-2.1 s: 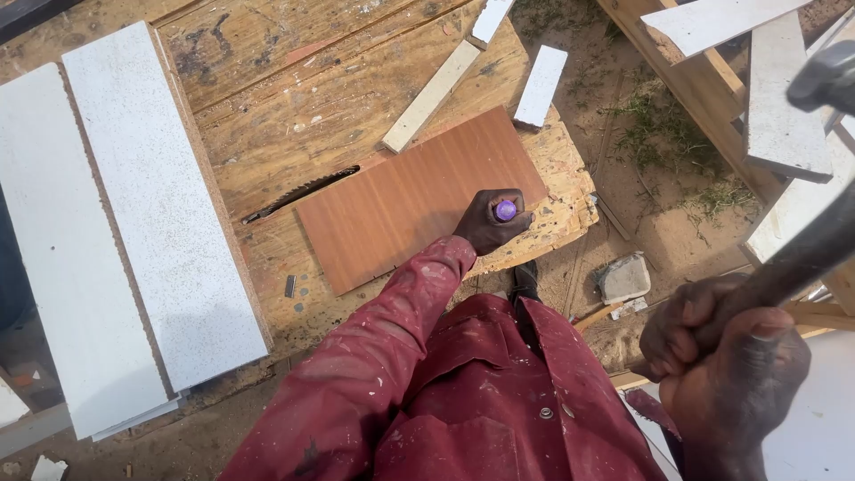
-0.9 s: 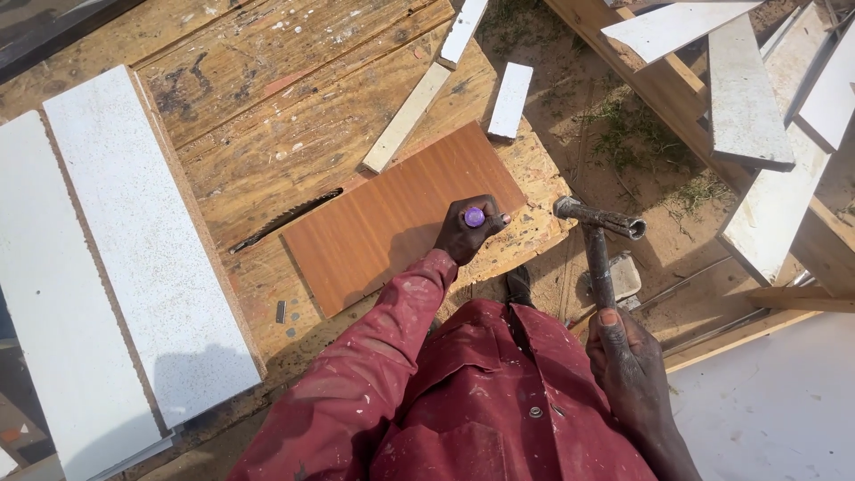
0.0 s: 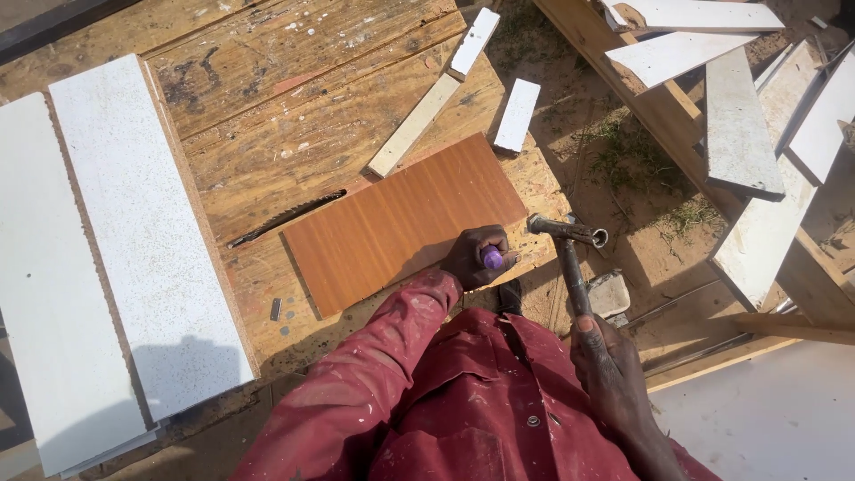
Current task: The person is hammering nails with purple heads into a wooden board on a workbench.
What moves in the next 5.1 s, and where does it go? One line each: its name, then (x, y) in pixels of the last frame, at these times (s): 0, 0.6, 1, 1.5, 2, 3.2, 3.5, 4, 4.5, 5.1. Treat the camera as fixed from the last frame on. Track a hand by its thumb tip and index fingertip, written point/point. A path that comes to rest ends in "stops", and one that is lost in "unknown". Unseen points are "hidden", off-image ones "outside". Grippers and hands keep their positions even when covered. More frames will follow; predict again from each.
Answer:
metal hammer with bolt head: (572, 274) (603, 288) (601, 288) (584, 279) (529, 265) (589, 277) (598, 277) (595, 275) (591, 276) (527, 292)
purple-handled chisel: (492, 258) (438, 220) (449, 208) (453, 220) (463, 224) (455, 211) (456, 208) (452, 205) (451, 205) (485, 239)
left hand: (513, 266)/(496, 264) (478, 221)/(460, 236) (484, 213)/(468, 229) (489, 224)/(471, 238) (494, 231)/(478, 234) (492, 213)/(474, 228) (492, 212)/(477, 227) (490, 210)/(475, 224) (489, 210)/(474, 225) (498, 248)/(484, 243)
right hand: (581, 319)/(587, 361) (608, 330)/(603, 379) (606, 331)/(603, 380) (595, 324)/(592, 364) (553, 313)/(570, 353) (597, 332)/(591, 372) (601, 332)/(594, 372) (600, 330)/(593, 369) (596, 330)/(591, 371) (538, 365)/(540, 324)

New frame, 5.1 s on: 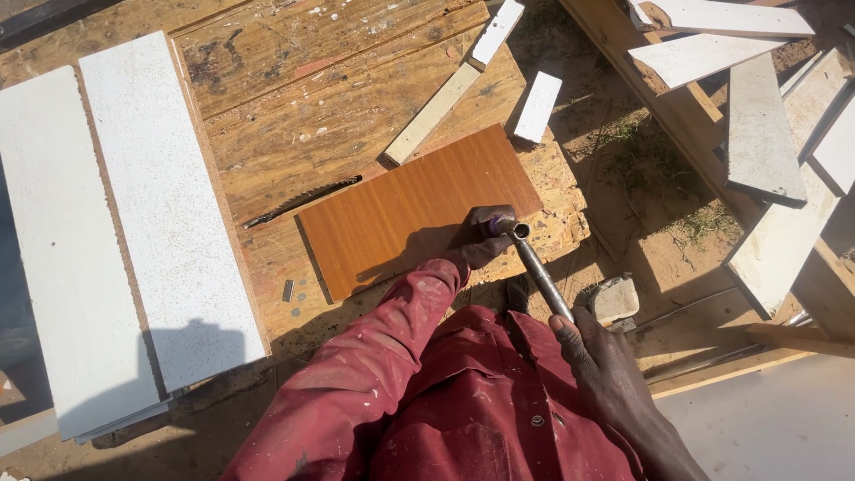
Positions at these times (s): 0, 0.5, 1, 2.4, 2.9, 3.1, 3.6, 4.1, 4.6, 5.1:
metal hammer with bolt head: (540, 277) (613, 264) (609, 268) (553, 267) (630, 268) (629, 264) (542, 263) (612, 259) (621, 264) (614, 261)
purple-handled chisel: (498, 226) (470, 201) (481, 207) (490, 211) (489, 195) (489, 195) (493, 218) (461, 190) (479, 183) (483, 184)
left hand: (511, 236)/(497, 229) (507, 204)/(489, 218) (513, 217)/(490, 223) (502, 220)/(494, 221) (520, 209)/(499, 215) (519, 213)/(500, 212) (517, 226)/(504, 229) (498, 188)/(484, 205) (516, 185)/(499, 200) (518, 187)/(500, 201)
right hand: (546, 350)/(552, 307) (614, 314)/(605, 356) (612, 322)/(600, 364) (569, 312)/(580, 351) (625, 316)/(616, 362) (625, 313)/(612, 356) (559, 309)/(574, 348) (618, 307)/(605, 352) stops

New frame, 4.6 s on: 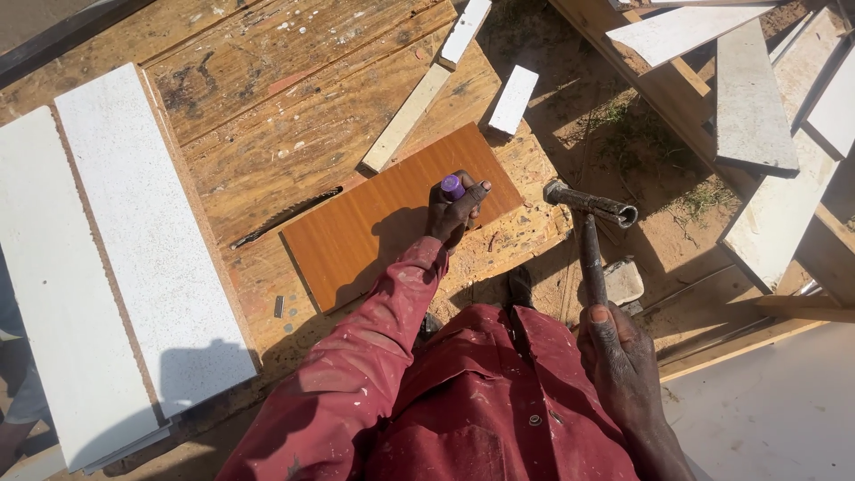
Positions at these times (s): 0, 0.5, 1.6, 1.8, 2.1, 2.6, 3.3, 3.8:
metal hammer with bolt head: (592, 258) (584, 255) (539, 256) (575, 234) (595, 252) (650, 256) (805, 325) (572, 254)
purple-handled chisel: (452, 186) (455, 186) (474, 203) (451, 193) (456, 198) (476, 213) (483, 211) (474, 199)
left hand: (488, 185)/(473, 201) (490, 186)/(473, 202) (484, 220)/(489, 202) (485, 198)/(470, 213) (492, 198)/(475, 214) (509, 213)/(489, 225) (516, 213)/(492, 222) (509, 207)/(481, 216)
right hand: (598, 306)/(589, 349) (592, 303)/(583, 346) (559, 307)/(567, 346) (582, 296)/(577, 332) (598, 306)/(595, 348) (640, 325)/(605, 348) (707, 390)/(646, 366) (583, 305)/(582, 343)

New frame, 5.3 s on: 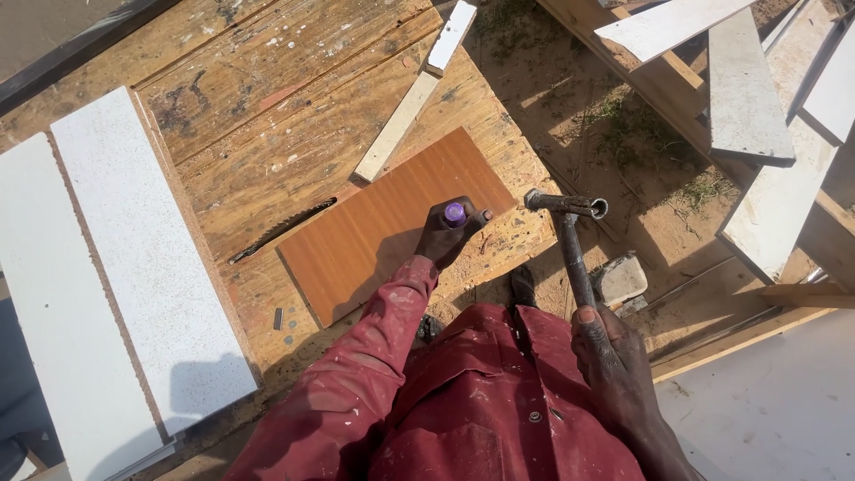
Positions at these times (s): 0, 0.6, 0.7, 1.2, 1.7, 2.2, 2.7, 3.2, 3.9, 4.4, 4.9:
metal hammer with bolt head: (574, 259) (596, 213) (595, 214) (522, 271) (591, 255) (570, 263) (561, 259) (500, 275) (522, 273) (468, 246) (435, 239)
purple-handled chisel: (454, 214) (449, 216) (452, 220) (456, 220) (447, 222) (466, 200) (343, 307) (308, 279) (352, 245) (380, 258) (388, 268)
brown laminated board: (395, 226) (395, 226) (395, 226) (395, 226) (395, 226) (399, 228) (407, 216) (414, 208) stops
left hand: (489, 214)/(468, 227) (485, 214)/(463, 228) (487, 218)/(467, 231) (485, 224)/(470, 234) (465, 228)/(449, 217) (489, 202)/(471, 204) (363, 303)/(336, 305) (334, 268)/(340, 272) (377, 234)/(376, 258) (406, 248)/(390, 271) (412, 255)/(398, 274)
right hand: (582, 310)/(581, 349) (599, 277)/(583, 324) (598, 279)/(578, 318) (547, 313)/(568, 350) (598, 303)/(592, 345) (577, 313)/(580, 364) (565, 306)/(563, 356) (509, 326)/(514, 371) (529, 326)/(532, 370) (479, 321)/(481, 344) (461, 308)/(477, 348)

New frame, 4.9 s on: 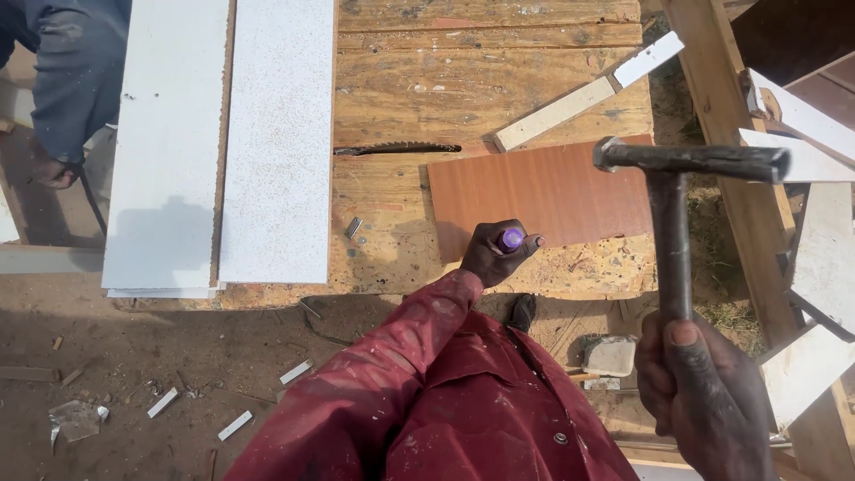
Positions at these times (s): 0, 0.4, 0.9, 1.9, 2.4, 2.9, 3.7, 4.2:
metal hammer with bolt head: (671, 244) (587, 281) (673, 306) (681, 300) (679, 303) (684, 303) (626, 278) (833, 404)
purple-handled chisel: (510, 239) (515, 249) (511, 214) (513, 216) (509, 215) (507, 215) (516, 220) (523, 240)
left hand: (542, 240)/(516, 250) (543, 252)/(516, 258) (543, 226)/(516, 238) (544, 226)/(521, 239) (541, 223)/(518, 237) (539, 222)/(517, 237) (548, 229)/(519, 239) (551, 246)/(521, 252)
right hand: (680, 321)/(641, 361) (602, 337)/(611, 373) (649, 359)/(621, 401) (662, 357)/(624, 383) (660, 362)/(618, 380) (663, 361)/(620, 385) (629, 338)/(592, 353) outside/(747, 412)

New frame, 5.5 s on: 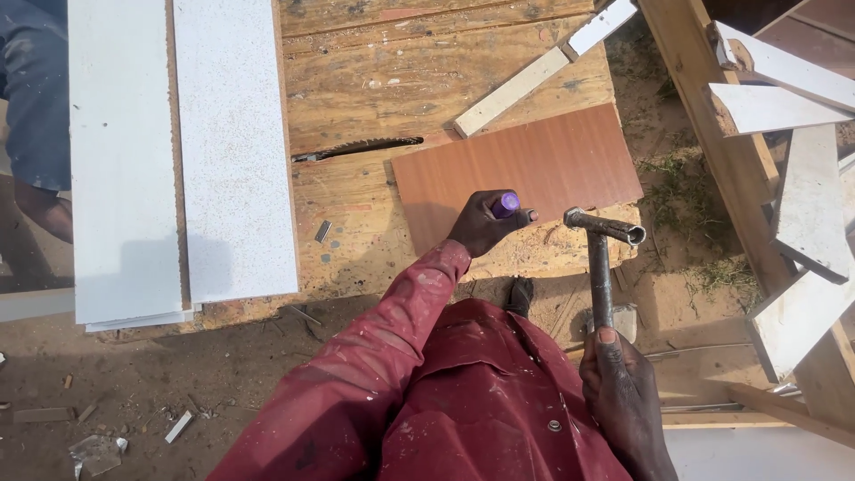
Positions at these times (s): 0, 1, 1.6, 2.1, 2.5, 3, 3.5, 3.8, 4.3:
metal hammer with bolt head: (600, 278) (607, 277) (577, 247) (564, 261) (788, 397) (603, 279) (610, 287) (617, 285) (643, 274)
purple-handled chisel: (506, 203) (484, 197) (496, 214) (498, 217) (496, 214) (518, 240) (495, 195) (473, 206) (484, 231)
left hand: (536, 215)/(503, 221) (518, 203)/(497, 216) (527, 221)/(500, 227) (530, 227)/(504, 229) (529, 230)/(500, 231) (549, 251)/(512, 248) (530, 203)/(504, 215) (508, 210)/(487, 226) (521, 240)/(488, 244)
right hand: (604, 325)/(598, 375) (613, 327)/(603, 377) (592, 300)/(596, 347) (578, 309)/(589, 351) (704, 417)/(649, 377) (605, 328)/(601, 375) (613, 335)/(606, 386) (618, 333)/(609, 386) (642, 331)/(618, 377)

